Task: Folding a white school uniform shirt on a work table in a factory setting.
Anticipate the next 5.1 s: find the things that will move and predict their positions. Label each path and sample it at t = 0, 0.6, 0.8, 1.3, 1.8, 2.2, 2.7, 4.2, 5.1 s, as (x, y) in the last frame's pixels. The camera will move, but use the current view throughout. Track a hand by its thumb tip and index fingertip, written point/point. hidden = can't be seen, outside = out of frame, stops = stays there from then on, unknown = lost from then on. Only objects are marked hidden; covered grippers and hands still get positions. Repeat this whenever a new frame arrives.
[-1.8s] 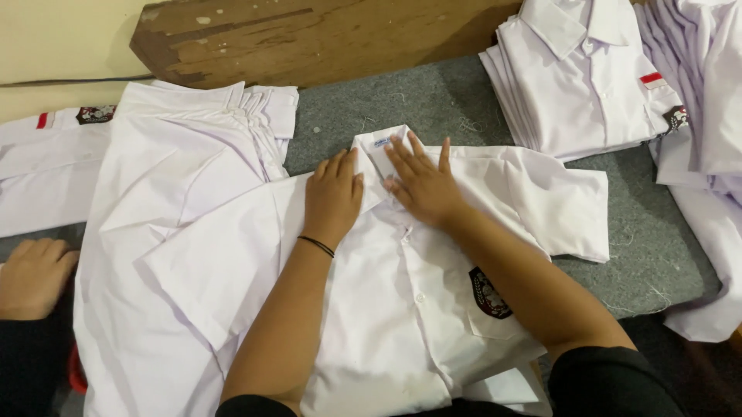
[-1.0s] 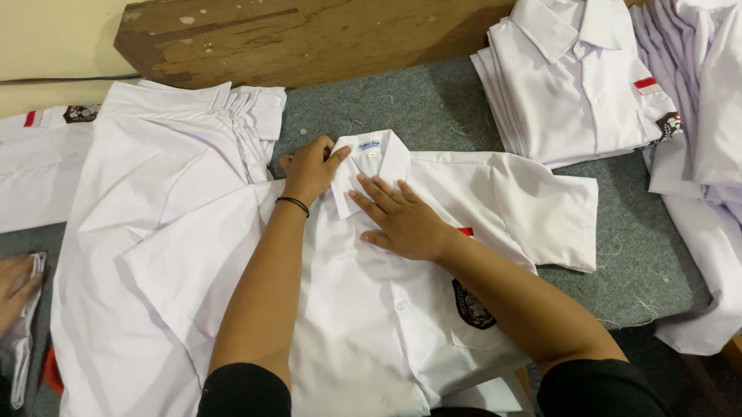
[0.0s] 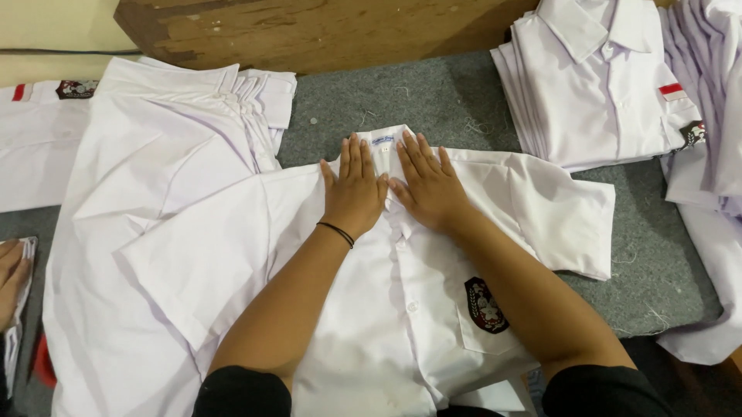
left hand: (383, 177)/(365, 146) (365, 153)/(351, 130) (353, 152)/(327, 125) (388, 180)/(366, 148) (357, 166)/(375, 158) (371, 179)/(380, 178) (381, 169)/(376, 178) (380, 169)/(370, 145) (372, 163)/(374, 164)
right hand: (391, 182)/(399, 147) (387, 178)/(415, 131) (397, 165)/(430, 120) (387, 193)/(402, 142) (388, 192)/(398, 143) (376, 198)/(386, 185) (384, 185)/(390, 187) (386, 202)/(381, 189) (386, 201)/(383, 190)

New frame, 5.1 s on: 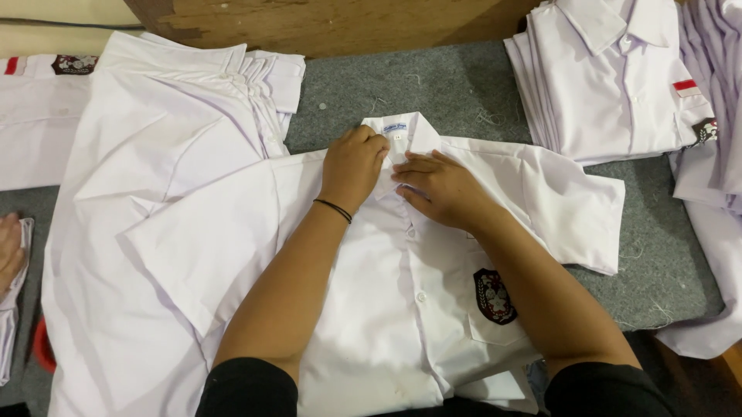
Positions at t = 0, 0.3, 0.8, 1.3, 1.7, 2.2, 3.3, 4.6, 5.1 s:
white short-sleeved uniform shirt: (410, 284) (410, 284) (410, 282) (410, 283) (409, 283) (411, 283) (419, 303) (386, 365) (379, 394)
left hand: (383, 151)/(384, 152) (375, 147)/(378, 139) (352, 164)/(336, 158) (348, 169)/(345, 157) (335, 154)/(332, 126) (402, 167)/(373, 125) (399, 244)/(402, 211) (386, 298)/(356, 290) (324, 381)/(320, 386)
right hand: (399, 189)/(395, 178) (400, 190)/(396, 180) (400, 189)/(397, 179) (398, 187)/(397, 180) (404, 183)/(402, 152) (404, 161)/(416, 127) (541, 256)/(561, 249) outside/(413, 416) (455, 267)/(448, 251)

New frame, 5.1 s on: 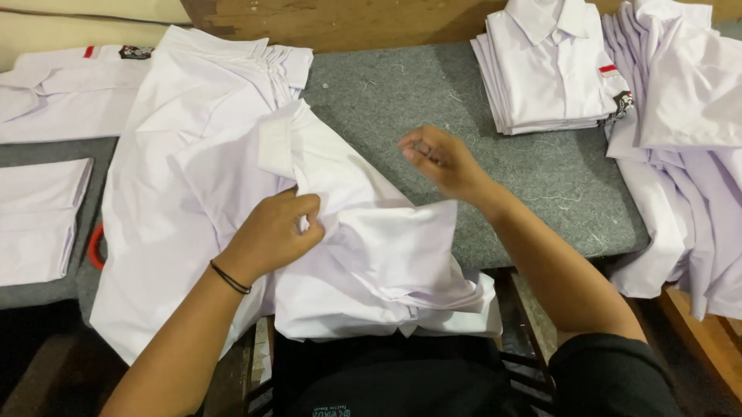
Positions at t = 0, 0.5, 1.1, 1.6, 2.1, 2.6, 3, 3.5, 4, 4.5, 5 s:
white short-sleeved uniform shirt: (354, 237) (389, 252) (456, 196) (665, 193) (479, 169) (443, 198) (449, 205) (442, 196) (433, 192) (434, 195) (441, 202)
left hand: (314, 224)/(312, 225) (352, 250)/(329, 266) (348, 191)/(362, 190) (528, 191)/(564, 205) (350, 235)/(364, 226) (339, 231)/(342, 224) (358, 152)/(354, 126) (353, 147)/(354, 120) (347, 128)/(346, 114) (355, 137)/(347, 114) (355, 142)/(348, 118)
right hand: (410, 151)/(405, 142) (390, 124)/(372, 120) (632, 51)/(640, 67) unknown

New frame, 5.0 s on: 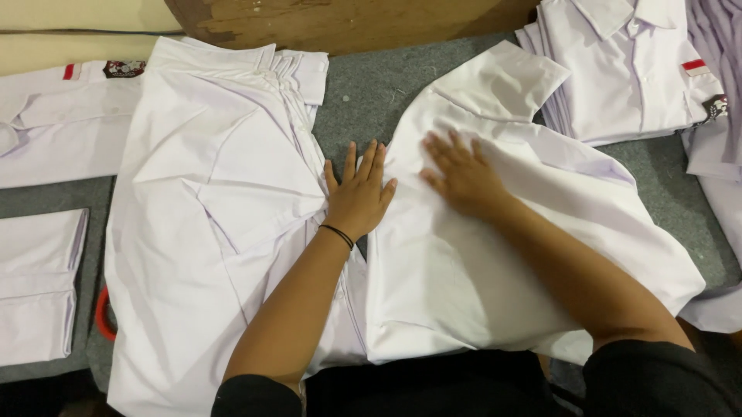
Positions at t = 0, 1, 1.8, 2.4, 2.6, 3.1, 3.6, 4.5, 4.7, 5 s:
left hand: (393, 181)/(380, 149) (385, 178)/(379, 146) (379, 199)/(359, 181) (372, 189)/(379, 171) (374, 188)/(384, 170) (377, 188)/(390, 168) stops
right hand: (424, 179)/(426, 142) (484, 81)/(483, 70) (408, 158)/(402, 146) (389, 151)/(386, 149) (411, 129)/(409, 125) (512, 74)/(529, 49) (408, 115)/(388, 136) (485, 76)/(481, 79) (505, 68)/(493, 74) (489, 92)/(481, 95)

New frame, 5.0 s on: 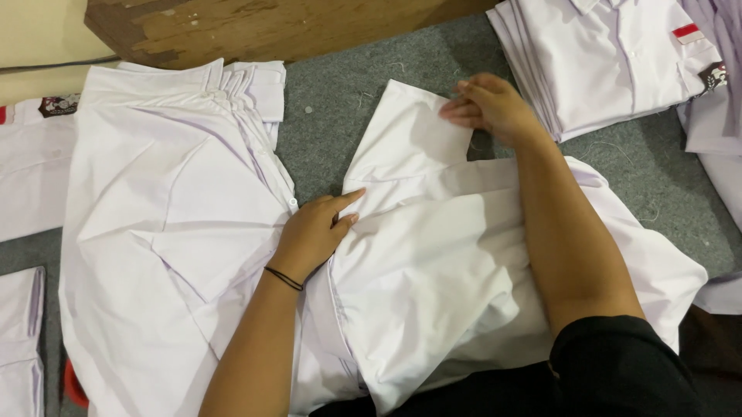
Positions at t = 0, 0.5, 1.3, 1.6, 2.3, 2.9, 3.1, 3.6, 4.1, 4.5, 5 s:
white short-sleeved uniform shirt: (475, 269) (476, 268) (477, 271) (475, 268) (473, 265) (467, 249) (467, 246) (478, 247) (466, 248) (467, 250) (474, 253)
left hand: (352, 217)/(362, 191) (351, 219)/(361, 191) (352, 220)/(362, 192) (347, 218)/(361, 194) (260, 180)/(282, 170) (218, 182)/(231, 163) (234, 185)/(241, 162) (451, 262)/(446, 204) (461, 275)/(438, 210) (465, 274)/(441, 210) (527, 354)/(510, 285)
right hand: (461, 93)/(454, 97) (412, 129)/(403, 134) (419, 97)/(424, 83) (471, 130)/(475, 125) (581, 166)/(565, 156) (618, 108)/(639, 106) (624, 78)/(628, 64) (454, 163)/(440, 164) (476, 65)/(482, 56) (480, 102)/(475, 100) (510, 272)/(514, 224)

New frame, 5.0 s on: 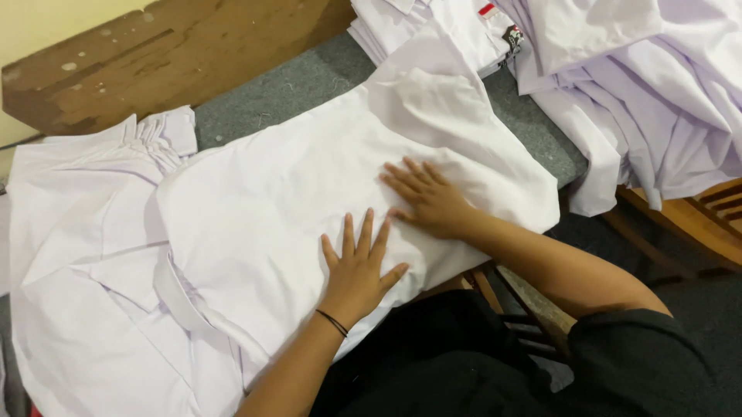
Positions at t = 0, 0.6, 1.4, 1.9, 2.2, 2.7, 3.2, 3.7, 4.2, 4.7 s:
white short-sleeved uniform shirt: (354, 203) (367, 205) (365, 202) (357, 216) (362, 216) (355, 213) (346, 194) (333, 170) stops
left hand: (405, 265)/(385, 219) (426, 254)/(408, 218) (499, 213)/(480, 179) (449, 273)/(439, 235) (275, 287)/(244, 267) (198, 280)/(152, 274) (140, 213)/(131, 219) (208, 195)/(187, 168) (341, 242)/(318, 212) (358, 236)/(333, 202)
right hand: (391, 213)/(385, 175) (467, 181)/(472, 148) (496, 159)/(493, 128) (520, 129)/(526, 117) (484, 130)/(505, 95) (474, 105)/(486, 110) (477, 48)/(480, 52) (443, 82)/(456, 52) (329, 172)/(324, 174) (334, 160)/(332, 169)

